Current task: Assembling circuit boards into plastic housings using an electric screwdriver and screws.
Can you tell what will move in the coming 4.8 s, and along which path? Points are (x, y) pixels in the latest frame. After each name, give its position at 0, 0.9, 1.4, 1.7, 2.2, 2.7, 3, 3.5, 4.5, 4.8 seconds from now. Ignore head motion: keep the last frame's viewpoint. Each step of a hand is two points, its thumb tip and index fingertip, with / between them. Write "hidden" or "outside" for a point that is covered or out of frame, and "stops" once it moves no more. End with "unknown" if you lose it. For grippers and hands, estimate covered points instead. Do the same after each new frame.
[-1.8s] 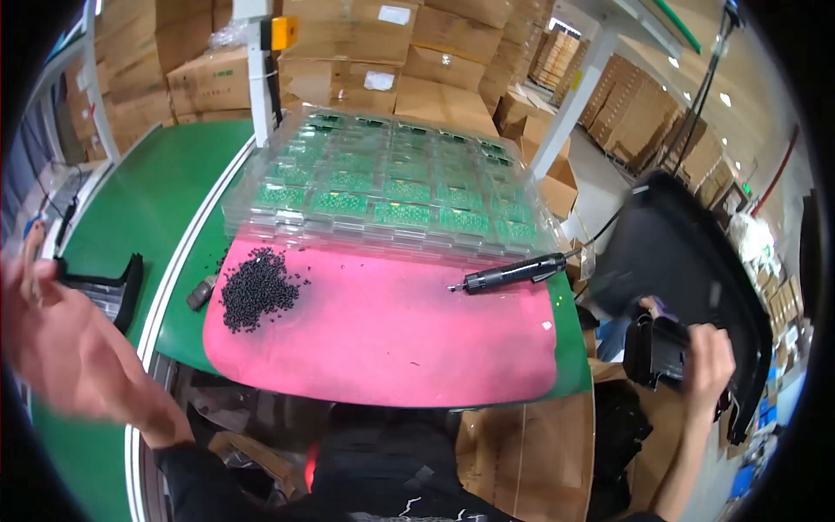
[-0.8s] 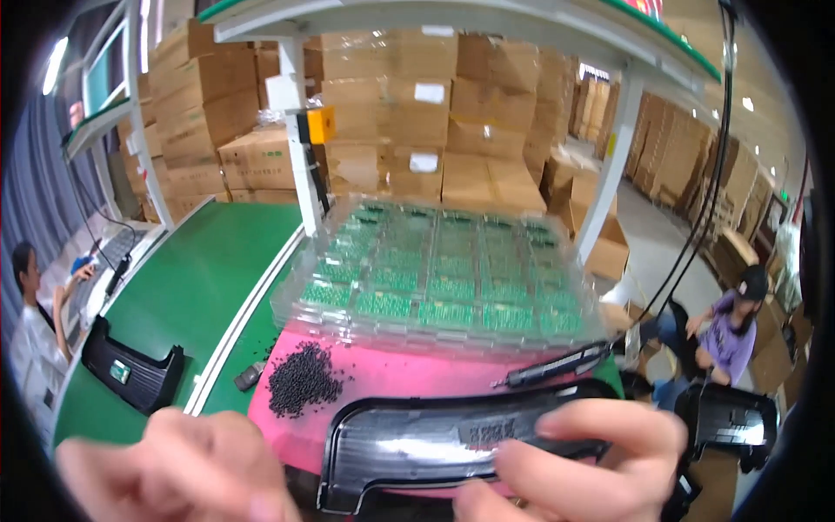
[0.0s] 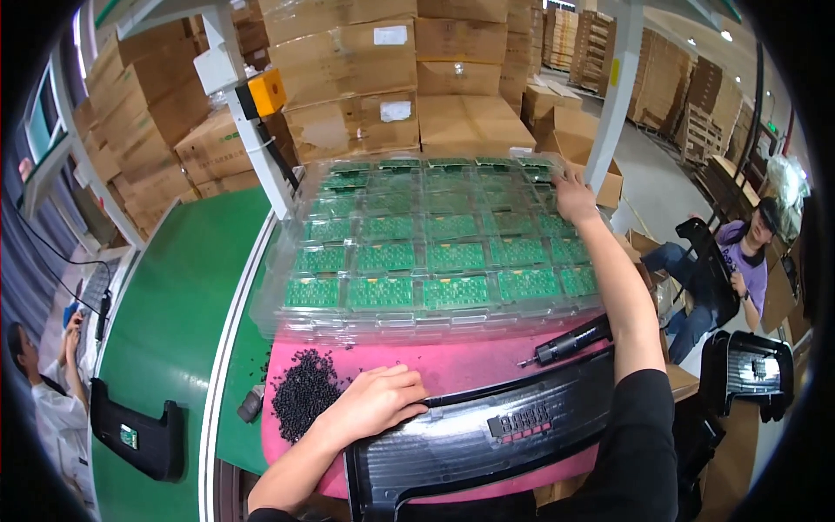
green circuit board: hidden (501, 388) (522, 387) (520, 407) (512, 419) (510, 418) (501, 412) stops
black electric screwdriver: (574, 342) (574, 342) (574, 342) (574, 342) (574, 342) (574, 342) (574, 342) (586, 320) (583, 380) (576, 388)
left hand: (424, 408)/(420, 395) (462, 403)/(469, 341) (491, 402)/(496, 356) (487, 433)/(493, 390) (480, 447)/(484, 406) (479, 447)/(483, 406) (470, 438)/(469, 400) (358, 378)/(361, 365) (489, 381)/(484, 383) (495, 410)/(488, 398)
right hand: (562, 198)/(555, 178) (531, 370)/(511, 375) (559, 395)/(565, 357) (552, 419)/(550, 382) (545, 428)/(541, 394) (543, 427)/(540, 392) (557, 427)/(549, 377) (624, 291)/(625, 275) (664, 354)/(636, 319) (663, 381)/(646, 337)

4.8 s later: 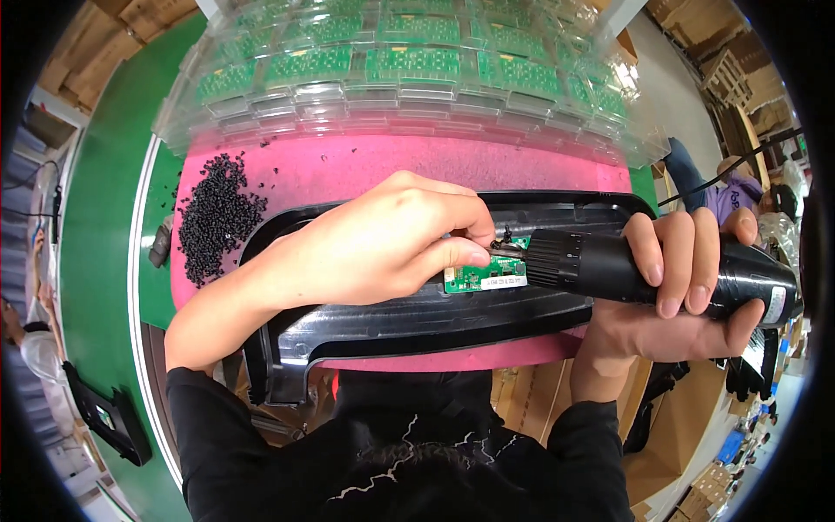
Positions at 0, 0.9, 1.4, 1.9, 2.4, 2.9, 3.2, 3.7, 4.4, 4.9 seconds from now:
black electric screwdriver: (652, 270) (636, 281) (657, 222) (652, 201) (620, 287) (614, 285) (617, 285) (604, 268) (559, 156) (579, 164)
left hand: (480, 265)/(470, 243) (459, 247)/(470, 232) (446, 284)/(444, 266) (433, 279)/(436, 264) (445, 276)/(441, 264) (443, 267)/(454, 252) (447, 274)/(446, 261) (375, 303)/(372, 286) (374, 349)/(368, 346) (412, 256)/(398, 246)
right hand: (758, 313)/(750, 227) (752, 356)/(745, 227) (696, 221)/(639, 159) (664, 202)/(603, 132) (731, 385)/(729, 274) (727, 367)/(713, 250) (735, 358)/(722, 252) (705, 348)/(666, 210) (437, 236)/(466, 122) (460, 221)/(468, 128)

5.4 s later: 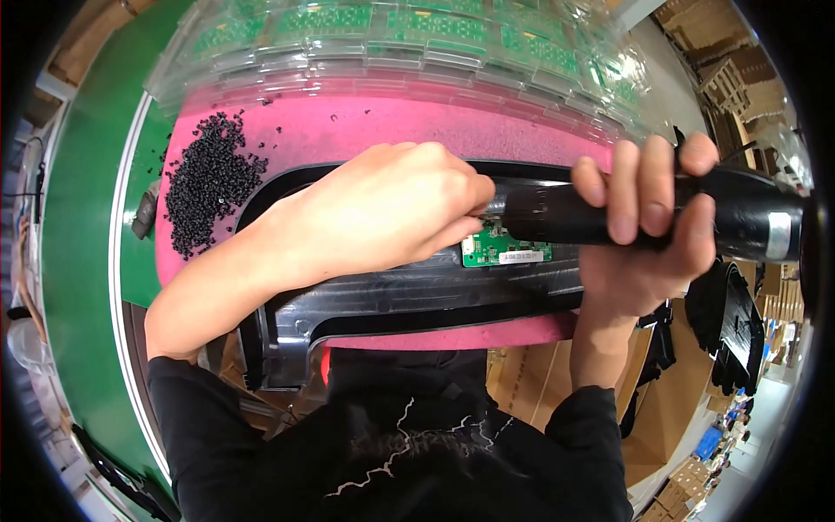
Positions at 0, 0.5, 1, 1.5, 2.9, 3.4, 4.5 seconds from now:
black plastic housing: (450, 268) (450, 268) (450, 268) (450, 268) (450, 268) (450, 268) (450, 238)
green circuit board: (506, 248) (506, 248) (506, 248) (506, 248) (506, 248) (506, 248) (500, 231)
black electric screwdriver: (646, 213) (645, 225) (643, 258) (636, 270) (668, 287) (682, 201) (630, 167)
left hand: (460, 225)/(459, 204) (467, 224)/(476, 204) (480, 186)/(469, 178) (502, 175)/(479, 170) (489, 260)/(486, 240) (528, 344)/(563, 314) (274, 321)/(239, 328)
right hand: (710, 211)/(695, 163) (719, 211)/(704, 171) (599, 291)/(620, 207) (587, 328)/(627, 232) (730, 349)/(737, 264) (758, 227)/(684, 133) (694, 136)/(660, 118)

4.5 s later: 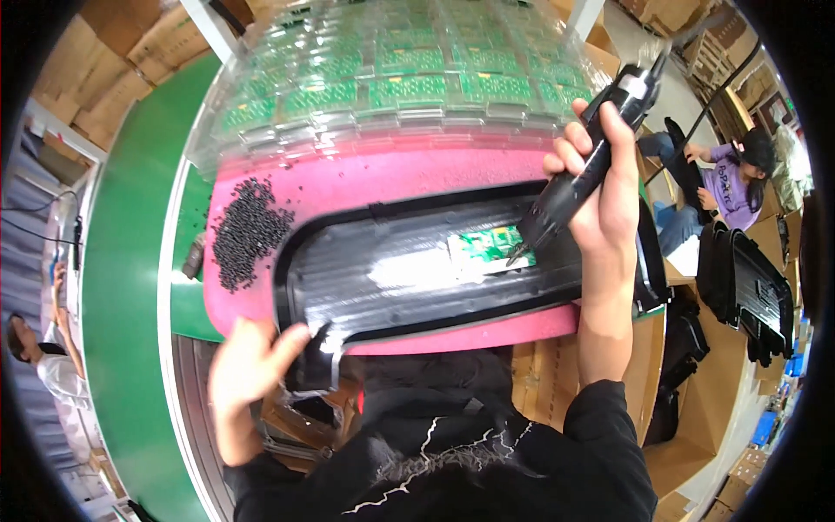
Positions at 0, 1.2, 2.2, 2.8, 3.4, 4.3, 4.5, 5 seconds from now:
black plastic housing: (450, 264) (108, 326) (117, 399) stops
black plastic housing: hidden (751, 285) (686, 213) (471, 264) (461, 275) (450, 277) stops
green circuit board: (492, 251) hidden (112, 398) stops
green circuit board: hidden hidden hidden hidden (273, 8) (519, 193) (499, 240) (484, 259)
black electric screwdriver: (584, 163) (545, 162) stops
left hand: (302, 335)/(274, 343) (124, 391)/(124, 361) (385, 144)/(397, 145) (372, 217)/(379, 205) (390, 209)/(392, 185) (459, 211)/(473, 138) (446, 272)/(463, 214) (437, 289)/(446, 237)
right hand: (612, 110)/(580, 109) (748, 297)/(747, 284) (649, 329)/(637, 260) (313, 48)/(323, 48) (298, 13)/(292, 1) (569, 223)/(589, 167) (541, 265)/(545, 213) (528, 280)/(524, 233)

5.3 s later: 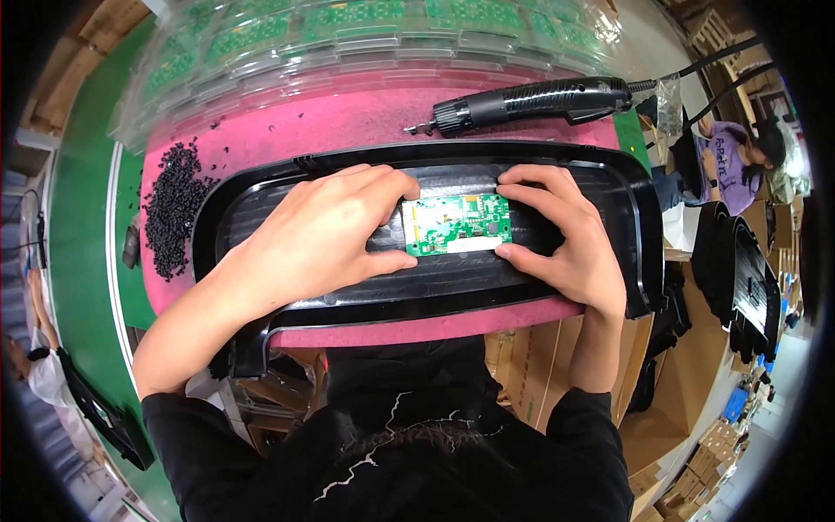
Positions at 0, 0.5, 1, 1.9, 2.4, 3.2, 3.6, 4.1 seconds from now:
black electric screwdriver: (528, 106) (528, 106) (546, 100) (597, 131) (632, 191) (617, 204) (651, 203) (639, 151)
left hand: (399, 259)/(410, 196) (346, 147)/(336, 112) (213, 198)/(219, 172) (411, 164)/(424, 146) (418, 150)/(424, 148) (427, 212)/(422, 187) (408, 176)/(414, 169) (420, 241)/(415, 220)
right hand: (510, 250)/(506, 193) (549, 211)/(560, 145) (613, 88)/(612, 63) (734, 110)/(655, 17) (778, 273)/(745, 130) (767, 307)/(745, 128) (777, 290)/(729, 110) (698, 135)/(621, 81)

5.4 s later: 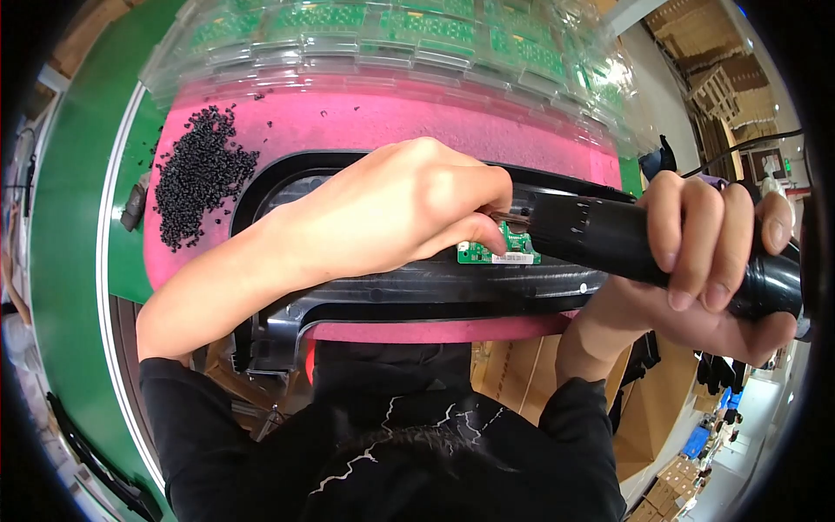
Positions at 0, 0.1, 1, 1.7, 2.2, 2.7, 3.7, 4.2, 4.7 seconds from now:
black electric screwdriver: (659, 248) (652, 237) (628, 207) (628, 240) (614, 187) (628, 209) (621, 228) (606, 253) (642, 262)
left hand: (489, 243)/(486, 209) (455, 217)/(445, 199) (441, 210)/(431, 197) (461, 230)/(454, 214) (463, 190)/(447, 181) (440, 217)/(436, 203) (447, 193)/(446, 182) (451, 205)/(450, 189) (477, 256)/(470, 237)
right hand: (774, 356)/(777, 238) (763, 339)/(742, 201) (718, 245)/(639, 136) (735, 352)/(719, 208) (663, 199)/(580, 117) (738, 244)/(669, 142) (725, 270)/(621, 155) (670, 376)/(618, 214) (748, 350)/(742, 253)

